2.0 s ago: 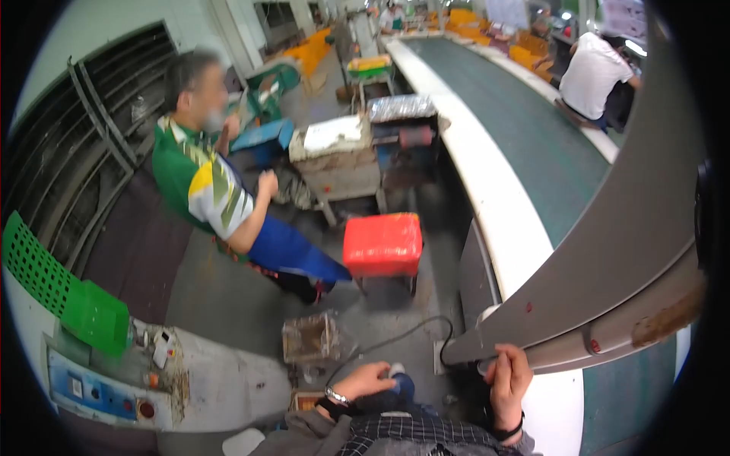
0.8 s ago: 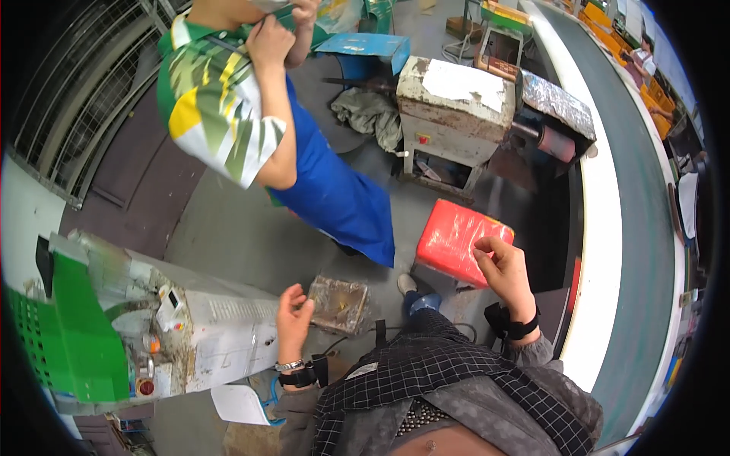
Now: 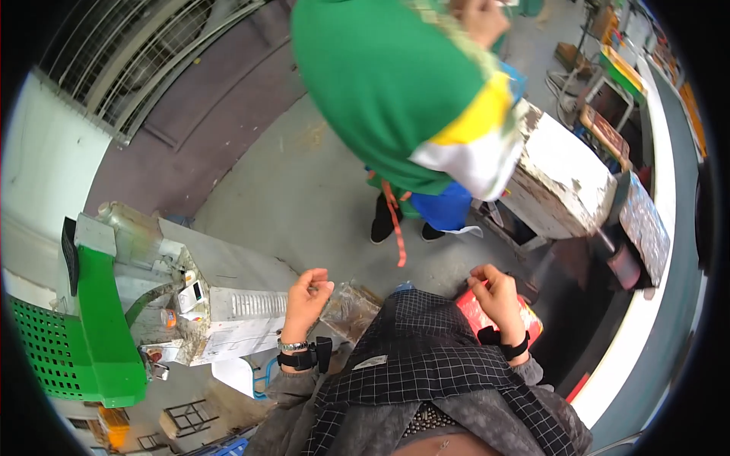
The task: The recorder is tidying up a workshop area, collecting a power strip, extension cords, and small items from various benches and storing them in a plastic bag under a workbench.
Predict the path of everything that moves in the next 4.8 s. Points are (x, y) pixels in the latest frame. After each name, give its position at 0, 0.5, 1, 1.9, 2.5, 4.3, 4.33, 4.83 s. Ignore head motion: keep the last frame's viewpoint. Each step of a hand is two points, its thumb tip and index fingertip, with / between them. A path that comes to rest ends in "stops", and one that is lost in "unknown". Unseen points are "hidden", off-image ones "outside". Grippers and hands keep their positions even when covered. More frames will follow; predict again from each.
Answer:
left hand: (331, 284)/(325, 272) (294, 223)/(291, 218) (257, 135)/(256, 134) (288, 39)/(288, 40) outside outside outside outside
right hand: (473, 281)/(475, 274) (363, 214)/(367, 212) (306, 113)/(312, 112) (330, 24)/(334, 25) outside/(386, 0) outside outside outside

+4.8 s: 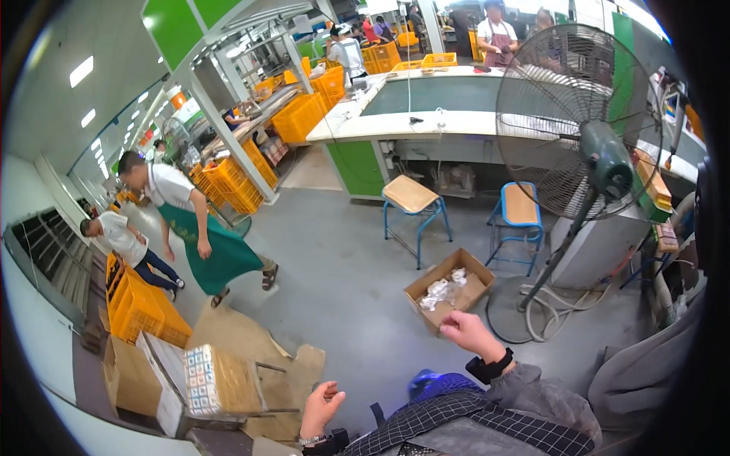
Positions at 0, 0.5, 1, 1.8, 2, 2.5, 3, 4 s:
left hand: (342, 395)/(333, 384) (288, 299)/(284, 295) (331, 187)/(333, 181) (403, 138)/(407, 137) (413, 132)/(417, 132) (424, 120)/(424, 121) (438, 117)/(435, 116) (449, 120)/(446, 124)
right hand: (441, 331)/(442, 323) (374, 248)/(376, 245) (399, 206)/(403, 206) (432, 174)/(434, 174) (432, 170)/(435, 172) (433, 141)/(442, 139) (440, 128)/(453, 121) (443, 128)/(451, 121)

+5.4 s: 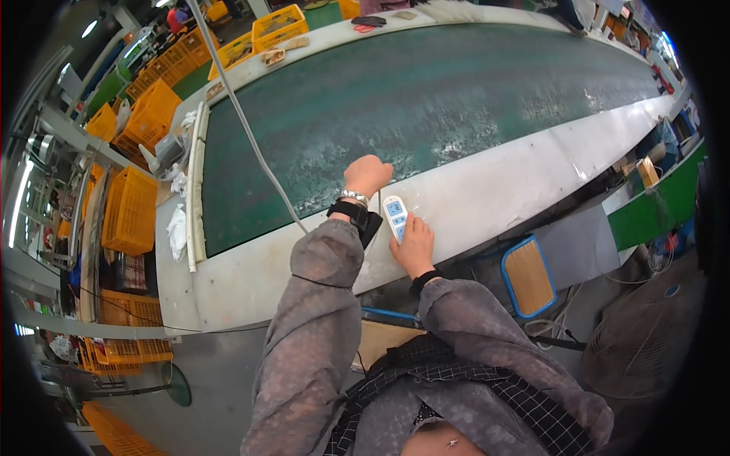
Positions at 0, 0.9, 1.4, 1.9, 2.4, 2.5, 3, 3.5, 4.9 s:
white lamp cord with plug: (285, 199) (245, 314) (303, 322) (286, 328) (328, 303) (321, 303) (354, 296) (333, 302) (313, 353)
strip of clear tape: hidden (422, 228) (422, 228) (422, 228) (422, 228) (422, 228) (422, 228) (422, 228) (419, 283)
left hand: (388, 172)/(379, 178) (371, 287)/(364, 290) (398, 286)/(390, 287) (403, 292)/(393, 281) (398, 281)/(391, 272) (397, 280)/(393, 272) (398, 274)/(401, 273) (402, 281)/(406, 281) (395, 332)/(384, 313)
right hand: (396, 240)/(413, 214) (429, 237)/(433, 235) (423, 231)/(426, 237) (429, 277)/(426, 275) (411, 279)/(408, 278) (409, 278)/(407, 278) (411, 277)/(410, 279) (410, 283)/(412, 280) (429, 285)/(429, 281)

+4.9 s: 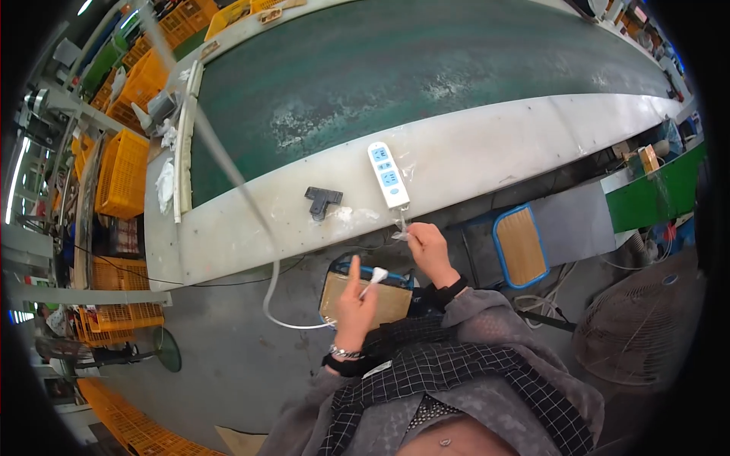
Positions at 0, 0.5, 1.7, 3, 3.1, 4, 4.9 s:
white power strip with blue sockets: (388, 174) (388, 174) (340, 238) (329, 253) (321, 260) (303, 344) (310, 344)
white lamp cord with plug: (271, 291) (308, 233) (265, 269) (268, 278) (262, 281) (277, 308) (277, 299)
strip of clear tape: (400, 234) (399, 224) (409, 72) (394, 99) (399, 161) (332, 367) (334, 362)
left hand: (372, 284)/(361, 263) (404, 232)/(401, 230) (337, 300)/(340, 310) (332, 302)/(338, 309) (321, 306)/(328, 309) (315, 348)/(323, 350) (332, 358)/(323, 348)
right hand: (411, 236)/(411, 232) (404, 227)/(404, 225) (421, 13)/(424, 23) (417, 119)/(415, 128) (421, 156)/(416, 165) (336, 385)/(326, 370) (335, 377)/(341, 373)

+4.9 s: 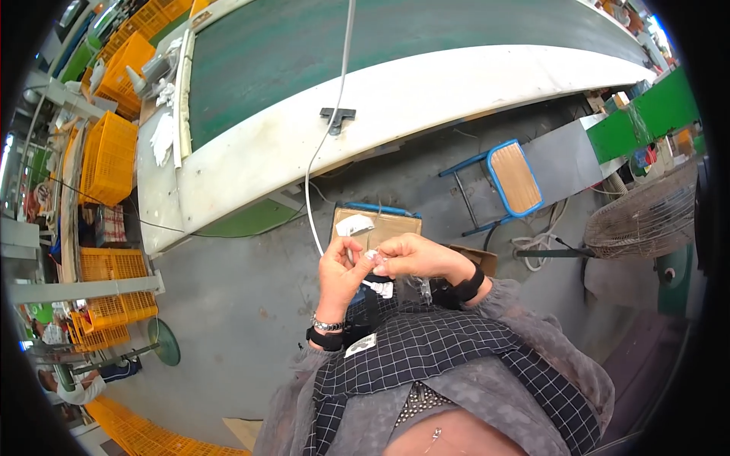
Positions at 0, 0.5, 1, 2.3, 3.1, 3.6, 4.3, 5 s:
white power strip with blue sockets: (355, 225) (324, 241) (264, 269) (317, 228) (318, 227) (320, 224) (327, 228) hidden
white lamp cord with plug: (308, 194) (253, 220) (241, 252) (330, 205) (332, 207) (324, 192) (277, 176) (383, 41)
strip of clear tape: (374, 259) (423, 191) (367, 171) hidden hidden hidden hidden hidden
left hand: (371, 254)/(359, 248) (327, 283)/(321, 272) (291, 285)/(287, 288) (340, 230)/(336, 226) (340, 226)/(337, 224) (346, 225)/(340, 219) (375, 240)/(361, 224) (372, 237)/(372, 243)
right hand: (379, 272)/(383, 272) (427, 198)/(433, 209) (358, 180)/(363, 191) (308, 177)/(313, 176) (310, 176)/(313, 176) (339, 175)/(343, 175) (386, 215)/(389, 207) outside

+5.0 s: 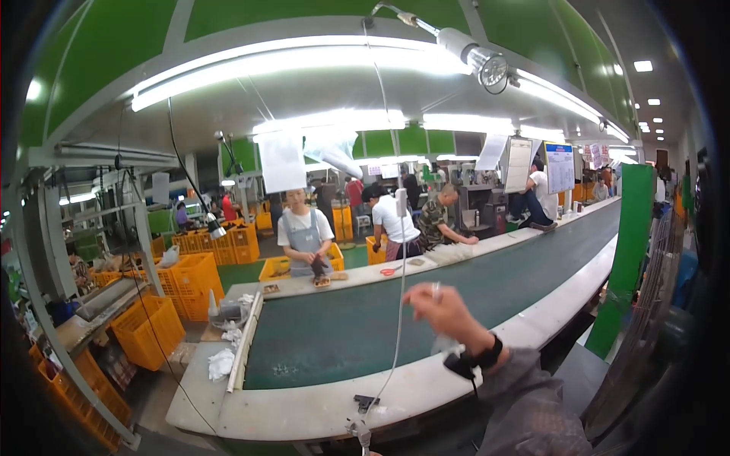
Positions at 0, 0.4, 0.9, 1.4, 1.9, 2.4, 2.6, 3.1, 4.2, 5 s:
gooseneck LED lamp: (451, 43) (451, 43) (435, 36) (407, 91) (391, 127) (392, 356) (377, 396) (428, 444) hidden hidden
white lamp cord with plug: (396, 353) (357, 327) (364, 323) (350, 324) (361, 327) (382, 430) (350, 367) outside hidden hidden
left hand: outside (377, 444)/(377, 447) (356, 443)/(356, 445) (352, 448)/(351, 452) outside/(332, 454) outside (305, 447)/outside (379, 444)/(380, 442) outside unknown
right hand: (413, 306)/(405, 308) (436, 64)/(422, 70) outside/(399, 7) (376, 50)/(378, 61) (380, 104)/(376, 108) (385, 394)/(390, 392) (395, 449)/(395, 442) outside unknown

